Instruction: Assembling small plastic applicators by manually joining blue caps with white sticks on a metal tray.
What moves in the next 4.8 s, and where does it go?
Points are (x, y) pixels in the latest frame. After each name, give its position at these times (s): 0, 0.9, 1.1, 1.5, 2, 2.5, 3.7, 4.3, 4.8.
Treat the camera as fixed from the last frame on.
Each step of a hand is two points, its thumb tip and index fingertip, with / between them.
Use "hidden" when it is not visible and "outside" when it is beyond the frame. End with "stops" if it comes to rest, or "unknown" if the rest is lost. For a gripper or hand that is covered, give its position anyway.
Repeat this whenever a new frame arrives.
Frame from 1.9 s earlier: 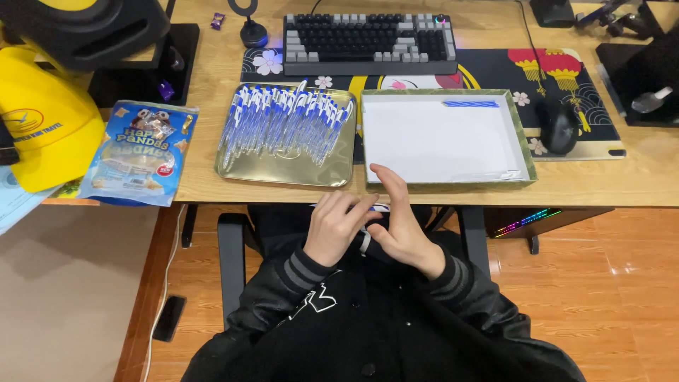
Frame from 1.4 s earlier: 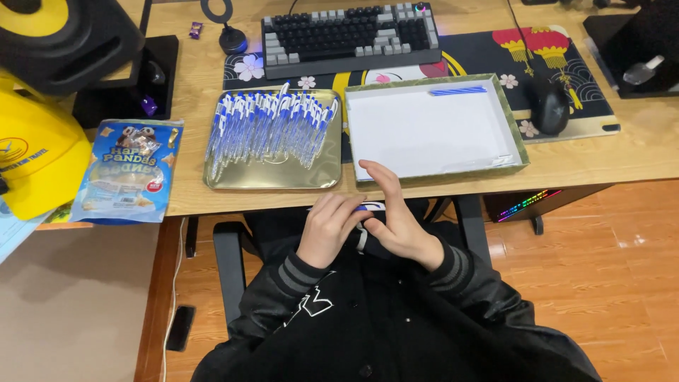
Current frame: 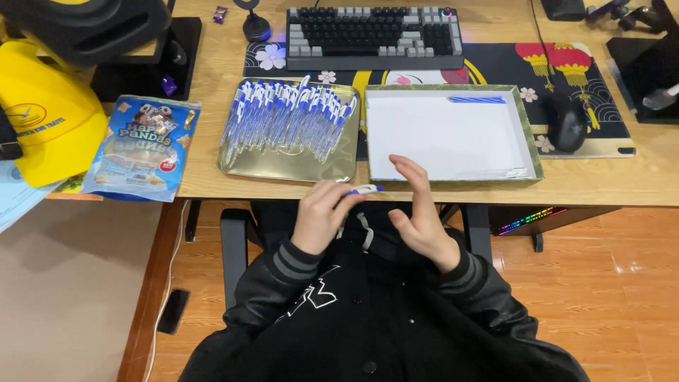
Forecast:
clear pen barrel with white end: hidden hidden hidden hidden hidden (475, 166) (304, 172) (304, 160) (352, 189)
left hand: (363, 196)/(357, 189) (281, 115)/(268, 105) (311, 137)/(295, 110) (319, 143)/(303, 116) (325, 137)/(310, 109) (330, 139)/(314, 109) (316, 166)/(323, 153) (304, 167)/(300, 164) (360, 194)/(362, 169)
right hand: (390, 209)/(394, 163) (431, 172)/(447, 134) (494, 140)/(506, 112) (491, 132)/(487, 118) (466, 173)/(463, 177) (464, 167)/(464, 171) (379, 112)/(372, 105) (386, 106)/(384, 104) (373, 189)/(370, 183)

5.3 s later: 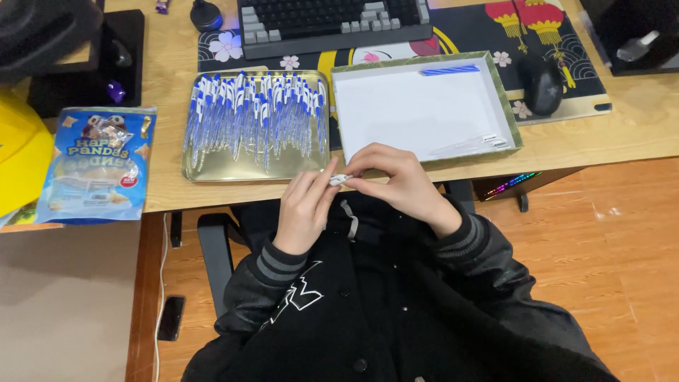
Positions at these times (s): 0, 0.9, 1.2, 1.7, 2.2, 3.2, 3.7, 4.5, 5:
clear pen barrel with white end: (333, 181) (326, 179) (318, 182) (317, 195) (317, 194) (303, 187) (311, 177) (314, 177) (320, 176)
thin blue ink refill: hidden (439, 70) (422, 73) (350, 181) (332, 187) hidden hidden hidden hidden
blue pen cap: hidden hidden hidden hidden hidden (356, 139) (346, 144) (338, 152) (345, 153)
left hand: (336, 185)/(337, 159) (332, 183)/(338, 161) (331, 183)/(330, 169) (336, 188)/(339, 180) (336, 188)/(339, 179) (320, 178)/(322, 168) (328, 170)/(331, 153) (330, 170)/(330, 151) (334, 170)/(336, 152)
right hand: (346, 180)/(344, 173) (449, 75)/(452, 74) (420, 84)/(422, 71) (371, 173)/(364, 173) (349, 182)/(346, 182) (359, 144)/(355, 139) (345, 148)/(348, 135) (334, 161)/(331, 152) (353, 167)/(317, 95)

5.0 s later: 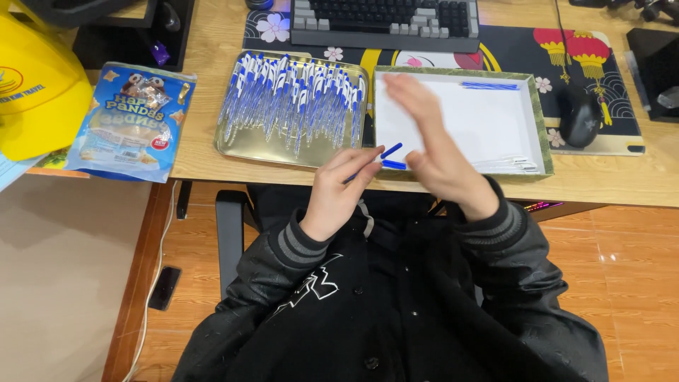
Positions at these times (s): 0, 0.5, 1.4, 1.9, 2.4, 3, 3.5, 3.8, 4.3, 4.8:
clear pen barrel with white end: (362, 168) (342, 173) (315, 162) (317, 176) (267, 137) hidden hidden hidden hidden hidden
blue pen cap: (392, 150) (358, 164) (322, 146) (304, 141) (247, 100) hidden hidden hidden hidden hidden
black computer mouse: (578, 117) (578, 117) (556, 94) stops
left hand: (377, 164)/(382, 147) (357, 175)/(360, 161) (322, 160)/(321, 143) (317, 159)/(309, 132) (267, 114)/(239, 85) (293, 88)/(279, 95) (298, 94)/(288, 91) (311, 109)/(300, 99) (324, 121)/(315, 92) (319, 131)/(314, 107)
right hand: (411, 163)/(384, 87) (504, 105)/(500, 50) (546, 104)/(559, 81) (546, 102)/(562, 79) (550, 105)/(569, 82) (549, 104)/(568, 81) (546, 106)/(567, 84) (549, 105)/(568, 83) (549, 106)/(569, 85) (548, 103)/(564, 82)

